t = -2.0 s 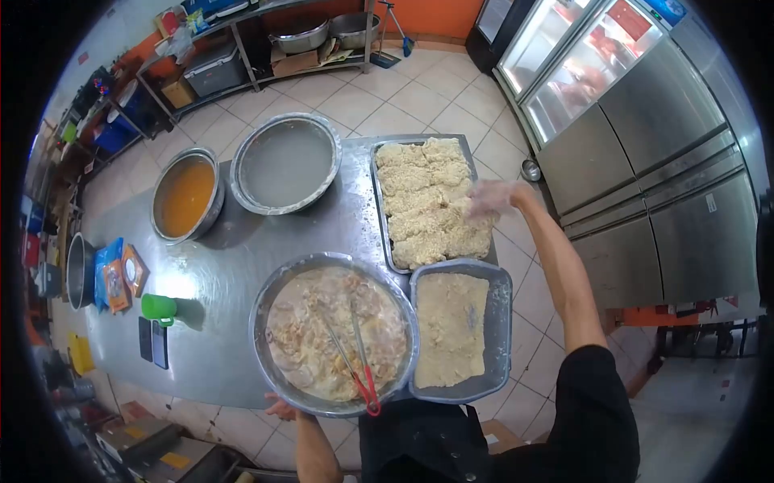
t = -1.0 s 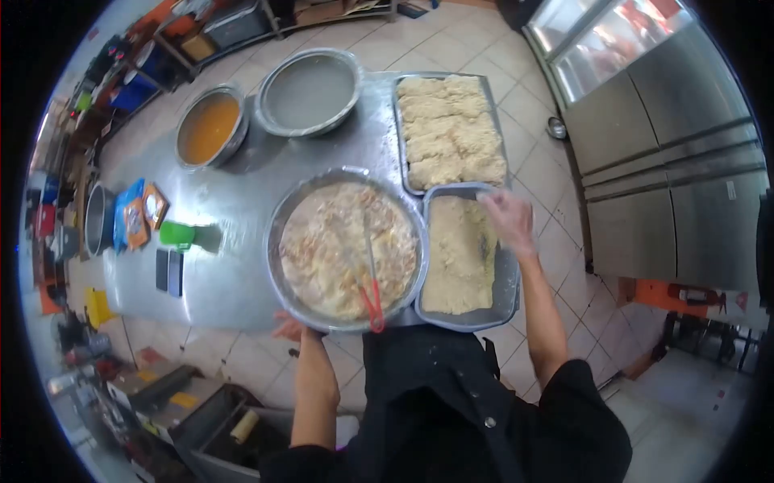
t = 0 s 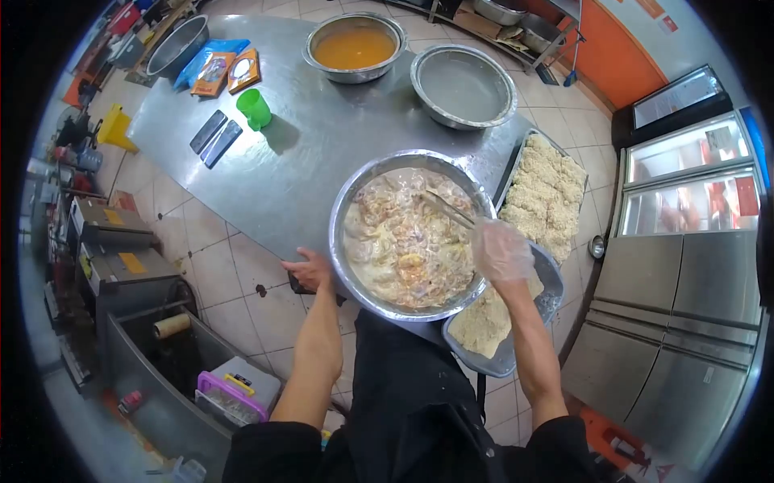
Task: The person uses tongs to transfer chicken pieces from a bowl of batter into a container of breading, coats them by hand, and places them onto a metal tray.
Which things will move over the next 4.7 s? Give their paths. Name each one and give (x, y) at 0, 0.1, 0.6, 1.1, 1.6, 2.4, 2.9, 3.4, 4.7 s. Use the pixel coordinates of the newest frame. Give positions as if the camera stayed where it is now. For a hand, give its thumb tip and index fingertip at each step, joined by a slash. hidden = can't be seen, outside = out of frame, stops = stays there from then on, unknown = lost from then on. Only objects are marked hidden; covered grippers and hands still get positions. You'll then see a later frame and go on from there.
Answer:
metal tongs with red handle: (466, 221) (475, 227) (477, 248) (541, 275) (547, 319) (443, 263) stops
chicken piece: hidden hidden (438, 220) (497, 221) (532, 279) (518, 278) (518, 278) hidden (491, 325)
left hand: (300, 245)/(282, 260) (299, 245)/(281, 260) (299, 244)/(281, 258) (299, 241)/(283, 257) (300, 247)/(287, 262) (359, 306)/(355, 290) (373, 316)/(376, 302) (328, 257)/(316, 248) (302, 244)/(286, 250)
right hand: (478, 230)/(488, 230) (492, 239)/(502, 238) (493, 264)/(499, 263) (575, 312)/(578, 292) (563, 348)/(569, 339) (483, 311)/(470, 314) (497, 307)/(497, 309) (522, 272)/(528, 265) (485, 332)/(495, 315)

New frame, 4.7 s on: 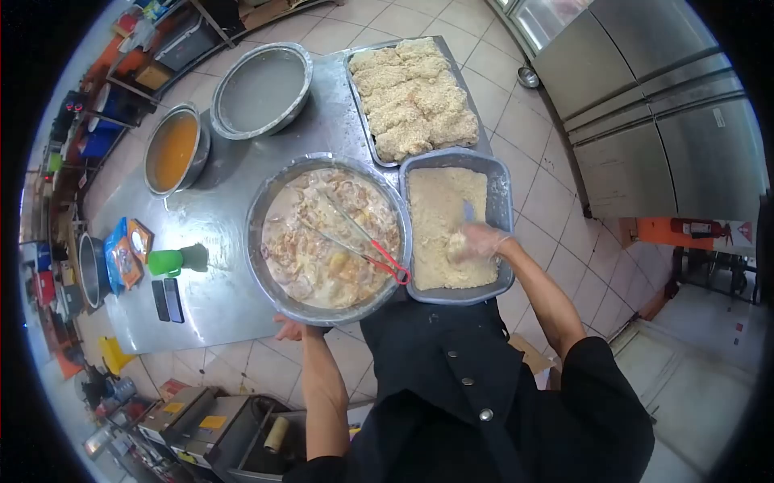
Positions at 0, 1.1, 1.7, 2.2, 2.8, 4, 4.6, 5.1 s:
chicken piece: (458, 245) hidden (450, 182) (453, 221) (458, 222) (396, 77) hidden hidden
right hand: (457, 257)/(458, 232) (430, 208)/(447, 176) (447, 195)/(456, 170) (455, 204)/(448, 204) (461, 216)/(451, 207) (396, 90)/(390, 73) (363, 99)/(357, 92) (377, 112)/(367, 100)

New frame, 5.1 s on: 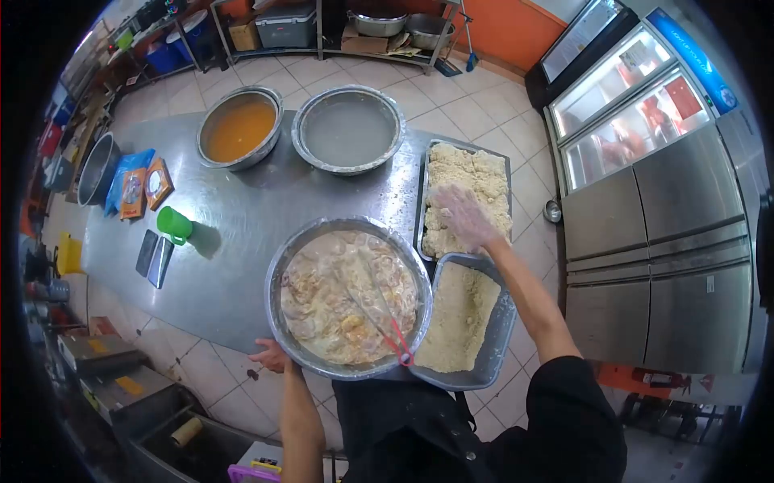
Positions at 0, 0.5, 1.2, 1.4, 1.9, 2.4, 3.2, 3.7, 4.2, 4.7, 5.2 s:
metal tongs with red handle: (377, 312) (377, 312) (371, 267) (370, 265) (358, 251) (399, 237) (399, 282) (456, 291) (523, 327) (394, 323) (387, 326)
chicken piece: hidden hidden hidden hidden (294, 279) (320, 264) (342, 299) (390, 305) (486, 312) (481, 333) (481, 333)
right hand: (444, 211)/(438, 195) (457, 311)/(461, 295) (388, 281)/(394, 272) (382, 273)/(383, 263) (365, 253)/(369, 242) (429, 260)/(422, 236) (413, 288)/(410, 279) (496, 308)/(484, 290) (539, 354)/(541, 332) (411, 339)/(425, 317) (460, 327)/(450, 327)

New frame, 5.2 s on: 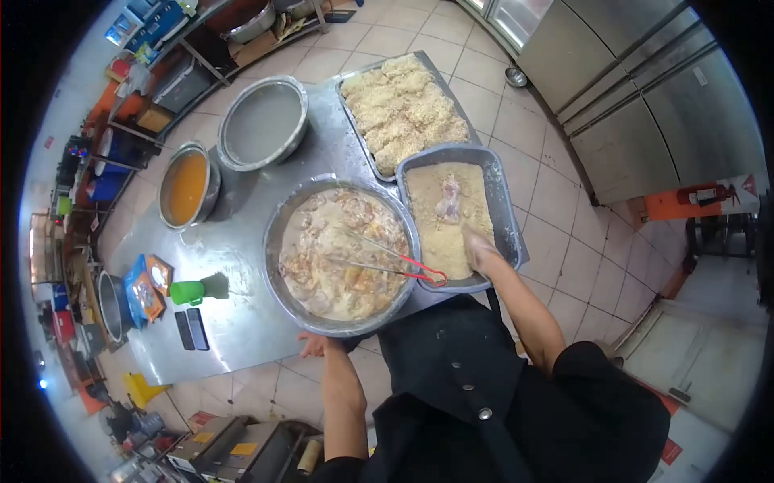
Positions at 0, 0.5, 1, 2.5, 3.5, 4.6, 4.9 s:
chicken piece: (449, 199) (449, 199) (449, 199) (449, 199) (437, 219) (438, 182) (409, 69)
right hand: (460, 224)/(455, 230) (457, 233)/(449, 236) (437, 190)/(456, 167) (449, 165)/(453, 163) (445, 209)/(451, 208) (450, 173)/(446, 180) (416, 69)/(420, 72)

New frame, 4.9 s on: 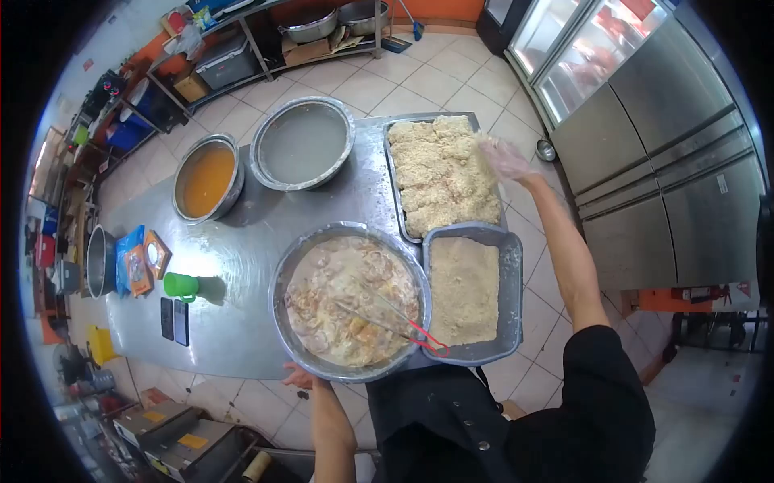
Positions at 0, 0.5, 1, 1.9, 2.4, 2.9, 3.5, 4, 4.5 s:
metal tongs with red handle: (394, 322) (394, 322) (394, 322) (385, 312) (371, 305) (344, 343) (389, 266) (377, 292) (396, 257)
right hand: (475, 145)/(475, 147) (451, 167)/(455, 146) (442, 190)/(446, 173) (412, 339)/(411, 319) (396, 318)/(395, 312) (354, 341)/(356, 336) (418, 279)/(411, 261) (391, 292)/(389, 277) (418, 263)/(408, 251)

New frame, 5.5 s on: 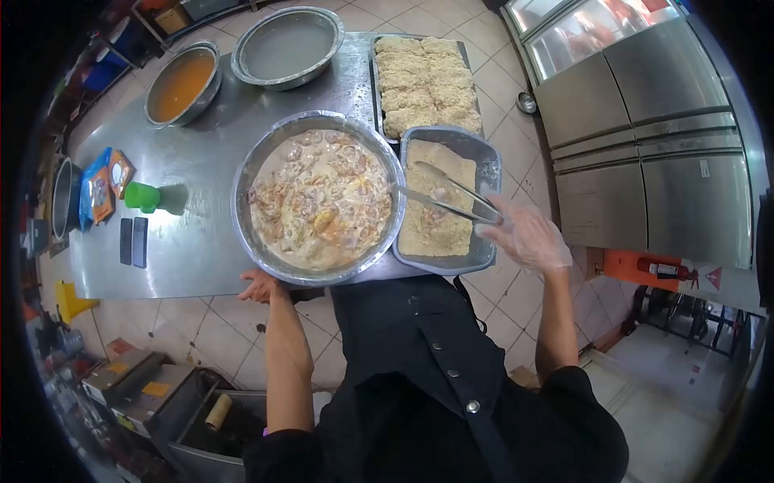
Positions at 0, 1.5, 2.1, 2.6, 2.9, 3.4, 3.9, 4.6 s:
metal tongs with red handle: (453, 197) (360, 207) stops
chicken piece: (435, 205) hidden hidden hidden (446, 203) (451, 181) stops
right hand: (485, 228)/(489, 196) (420, 171)/(418, 169) (419, 216)/(417, 188) (437, 179)/(438, 160) (452, 214)/(445, 181) (458, 226)/(469, 215) (450, 177)/(460, 166) (443, 172)/(441, 172)

